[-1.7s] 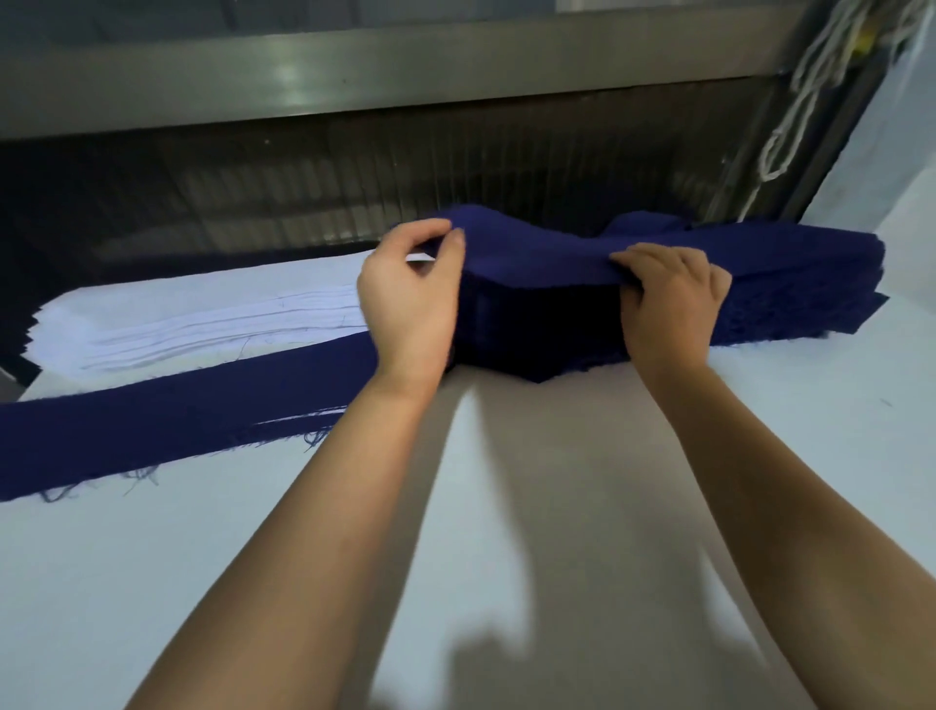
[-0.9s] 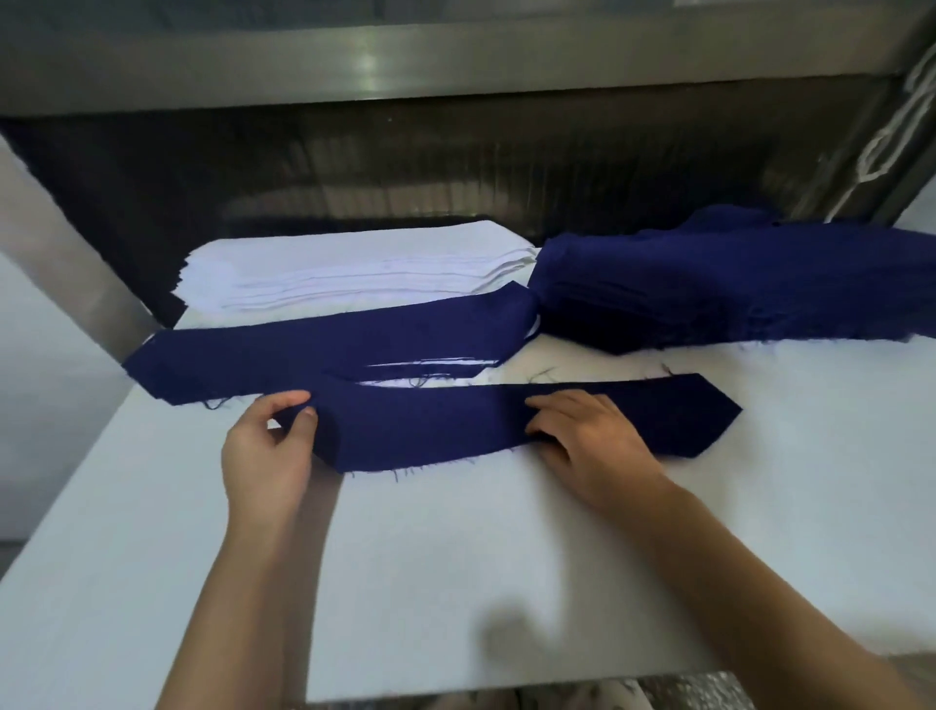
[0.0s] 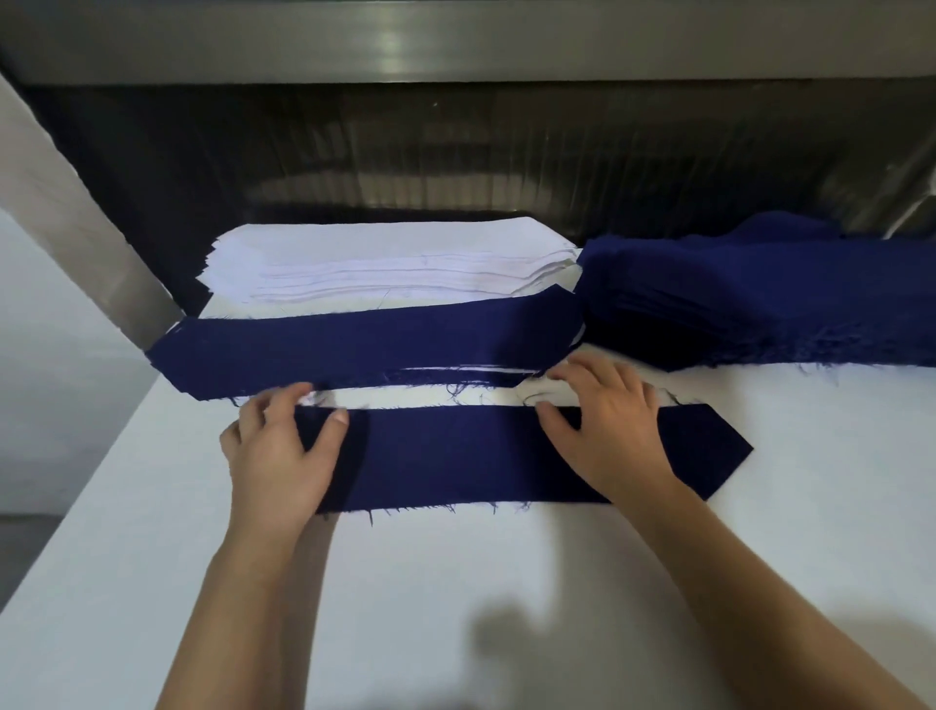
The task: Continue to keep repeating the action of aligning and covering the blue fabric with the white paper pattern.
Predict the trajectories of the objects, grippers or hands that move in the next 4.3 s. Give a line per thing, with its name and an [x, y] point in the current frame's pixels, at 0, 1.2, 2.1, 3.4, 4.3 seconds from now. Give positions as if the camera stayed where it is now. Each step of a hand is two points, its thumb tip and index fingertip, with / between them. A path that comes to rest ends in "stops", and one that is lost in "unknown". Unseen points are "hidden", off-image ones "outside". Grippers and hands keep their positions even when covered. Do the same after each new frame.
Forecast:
left hand: [333, 409]/[308, 383] [349, 259]/[322, 247] [316, 243]/[309, 246] [282, 254]/[301, 240] [275, 255]/[308, 251]
right hand: [539, 401]/[547, 369] [488, 249]/[500, 231] [508, 246]/[497, 229] [523, 220]/[504, 212] [515, 234]/[508, 221]

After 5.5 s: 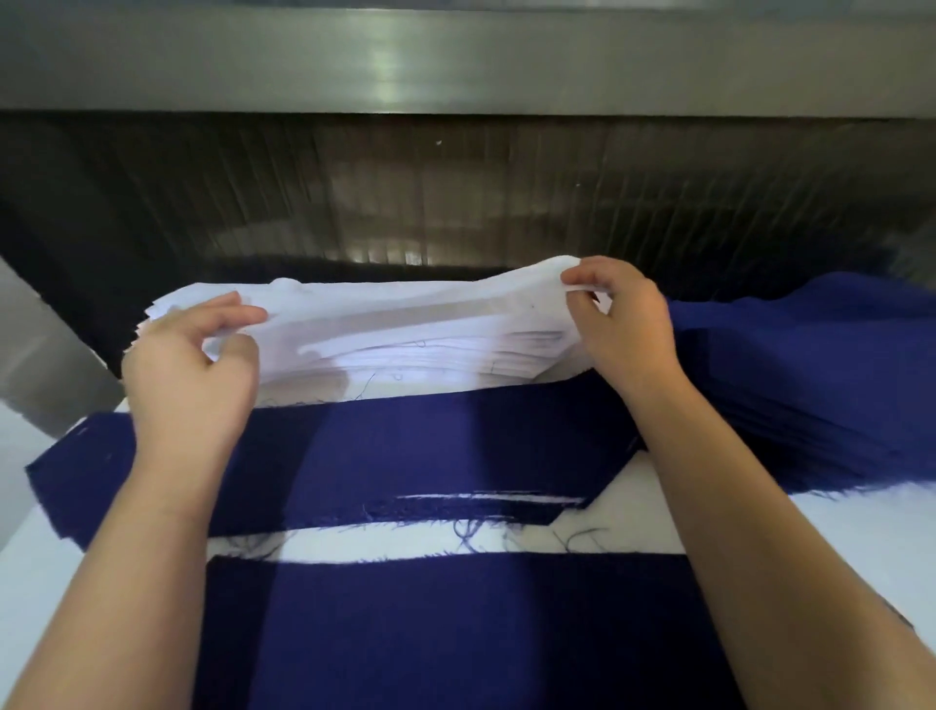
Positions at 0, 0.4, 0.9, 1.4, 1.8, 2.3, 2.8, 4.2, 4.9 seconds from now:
white paper pattern: [388, 305] [442, 382] [499, 575] [551, 648] [538, 636] [544, 644] [540, 645] [532, 647] [509, 650]
left hand: [229, 343]/[265, 310] [241, 410]/[271, 382] [280, 622]/[309, 614] [247, 616]/[287, 624] [241, 634]/[272, 644] [230, 650]/[290, 648] [238, 639]/[276, 653] [198, 660]/[256, 622] [245, 473]/[235, 422]
right hand: [578, 289]/[563, 270] [639, 346]/[618, 329] [738, 553]/[716, 538] [846, 590]/[807, 592] [830, 606]/[795, 593] [819, 604]/[782, 606] [836, 601]/[797, 605] [842, 593]/[800, 588] [616, 435]/[583, 397]

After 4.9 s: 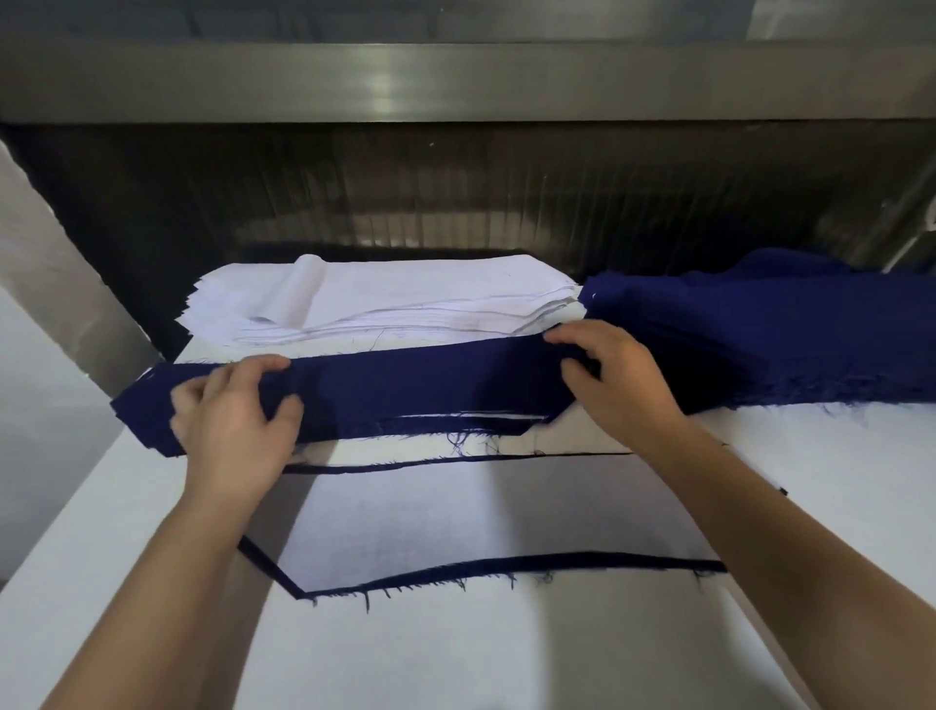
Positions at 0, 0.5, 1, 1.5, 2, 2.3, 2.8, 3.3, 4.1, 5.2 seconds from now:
white paper pattern: [409, 280] [409, 279] [395, 285] [422, 368] [491, 463] [498, 515] [500, 511] [500, 517] [496, 515] [503, 519]
left hand: [286, 395]/[276, 359] [335, 316]/[298, 282] [305, 301]/[259, 263] [313, 396]/[287, 353] [283, 438]/[299, 448] [283, 460]/[331, 469] [303, 491]/[311, 464] [307, 502]/[314, 476] [256, 509]/[281, 470] [252, 516]/[286, 485]
right hand: [568, 362]/[543, 336] [496, 296]/[505, 267] [532, 273]/[520, 250] [612, 339]/[582, 319] [683, 434]/[656, 435] [712, 474]/[674, 475] [716, 455]/[692, 449] [703, 473]/[690, 462] [716, 492]/[682, 474] [711, 495]/[679, 482]

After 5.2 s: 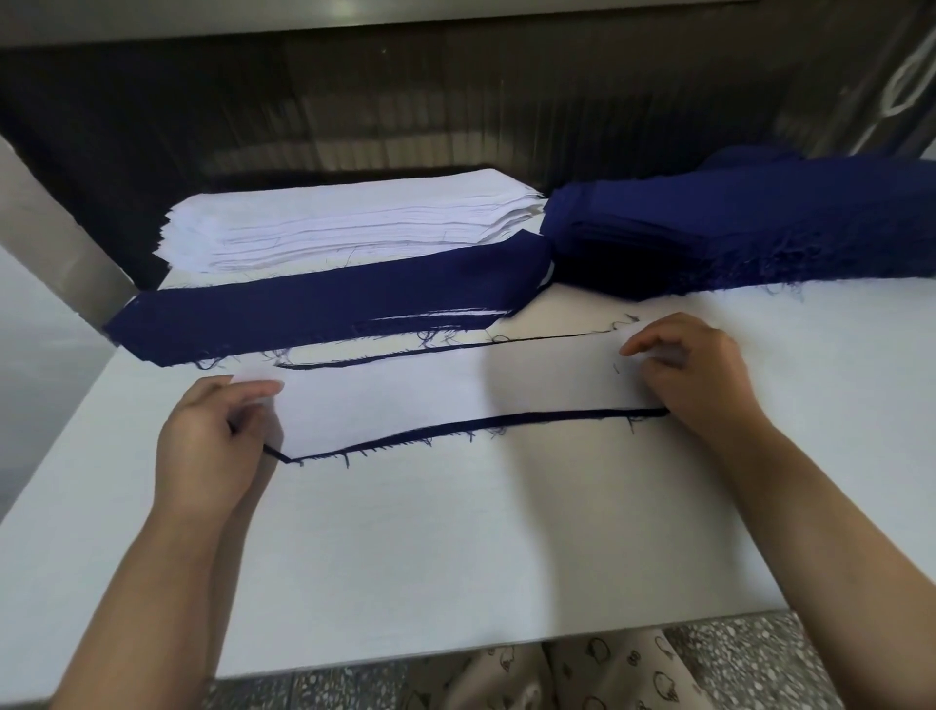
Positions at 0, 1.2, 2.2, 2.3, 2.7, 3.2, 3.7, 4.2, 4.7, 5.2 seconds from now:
blue fabric strip: hidden hidden hidden hidden [768, 184] [785, 176] [791, 163] [753, 171] [527, 270] [469, 369]
left hand: [245, 409]/[274, 384] [267, 399]/[289, 384] [328, 346]/[338, 325] [359, 323]/[368, 304] [502, 260]/[508, 242] [595, 262]/[599, 211] [649, 169]/[651, 118] [557, 181]/[567, 178] [358, 310]/[374, 269] [273, 373]/[286, 343]
right hand: [654, 365]/[625, 353] [662, 353]/[634, 334] [663, 297]/[661, 246] [673, 258]/[661, 224] [638, 203]/[636, 190] [658, 191]/[644, 201] [660, 170]/[651, 170] [664, 222]/[650, 164] [673, 279]/[654, 248] [639, 334]/[622, 315]

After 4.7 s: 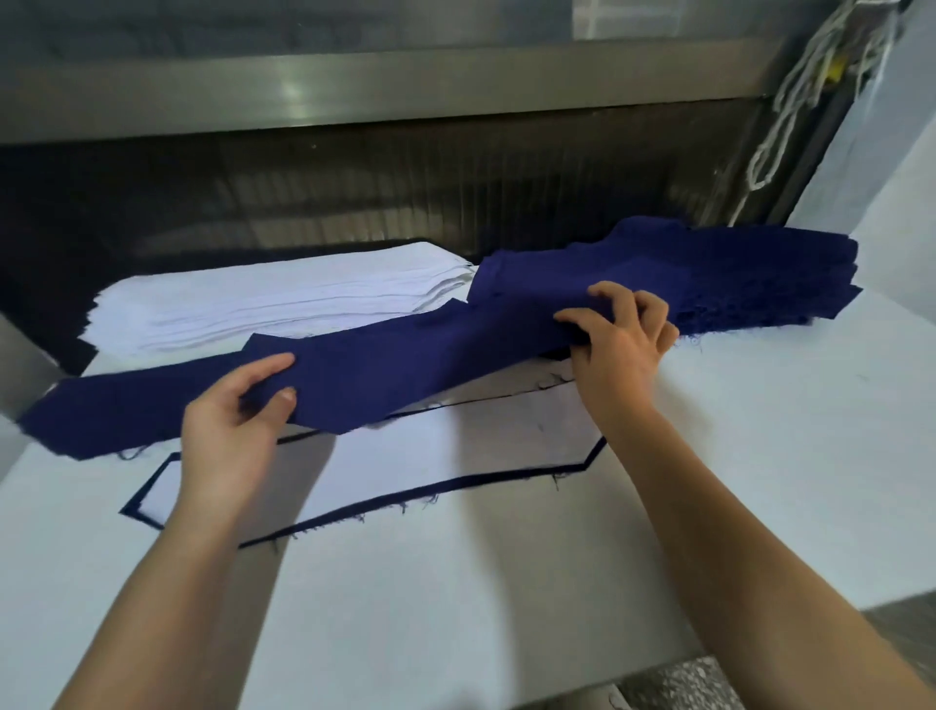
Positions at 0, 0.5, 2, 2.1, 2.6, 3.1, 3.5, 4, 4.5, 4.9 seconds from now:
blue fabric strip: [446, 347] [391, 448] [375, 463] [374, 463] [373, 466] [380, 462] [384, 468] [378, 470] [366, 422] [303, 349]
left hand: [288, 392]/[299, 354] [199, 461]/[211, 432] [182, 493]/[179, 449] [179, 493]/[178, 450] [168, 500]/[167, 457] [185, 498]/[148, 471] [196, 496]/[167, 463] [165, 510]/[152, 415] [179, 462]/[191, 429] [171, 371]/[139, 335]
right hand: [585, 342]/[566, 315] [557, 396]/[541, 379] [604, 413]/[573, 397] [606, 412]/[574, 396] [592, 414]/[564, 398] [588, 406]/[579, 380] [576, 412]/[598, 360] [617, 412]/[578, 358] [619, 376]/[592, 355] [525, 337]/[495, 317]

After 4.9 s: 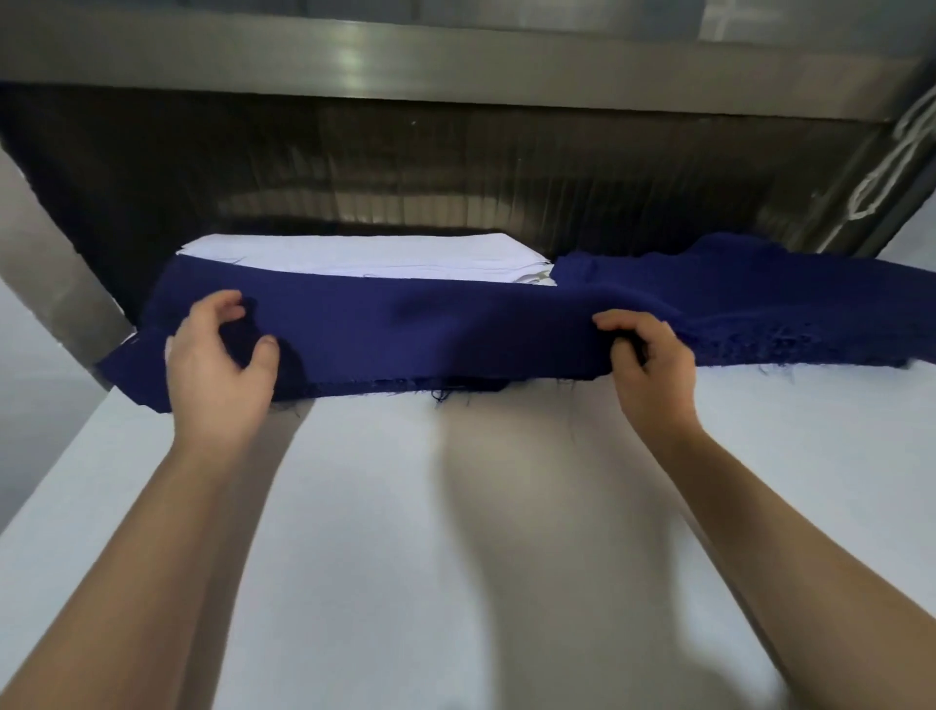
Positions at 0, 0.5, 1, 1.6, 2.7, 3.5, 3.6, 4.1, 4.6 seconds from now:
blue fabric strip: [424, 329] [358, 333] [373, 333] stops
blue fabric strip: hidden hidden hidden [741, 269] [760, 264] [608, 268] [593, 270] [491, 362] [481, 432]
left hand: [263, 334]/[236, 293] [225, 352]/[205, 319] [251, 352]/[243, 333] [485, 315]/[479, 298] [609, 303]/[611, 239] [434, 282]/[444, 262] [411, 286]/[419, 264] [304, 364]/[310, 350] [303, 419]/[308, 379]
right hand: [621, 344]/[596, 320] [534, 329]/[512, 308] [535, 331]/[530, 321] [622, 284]/[620, 263] [618, 256]/[613, 255] [638, 274]/[618, 262] [650, 271]/[629, 260] [580, 395]/[560, 380] [512, 441]/[515, 419]

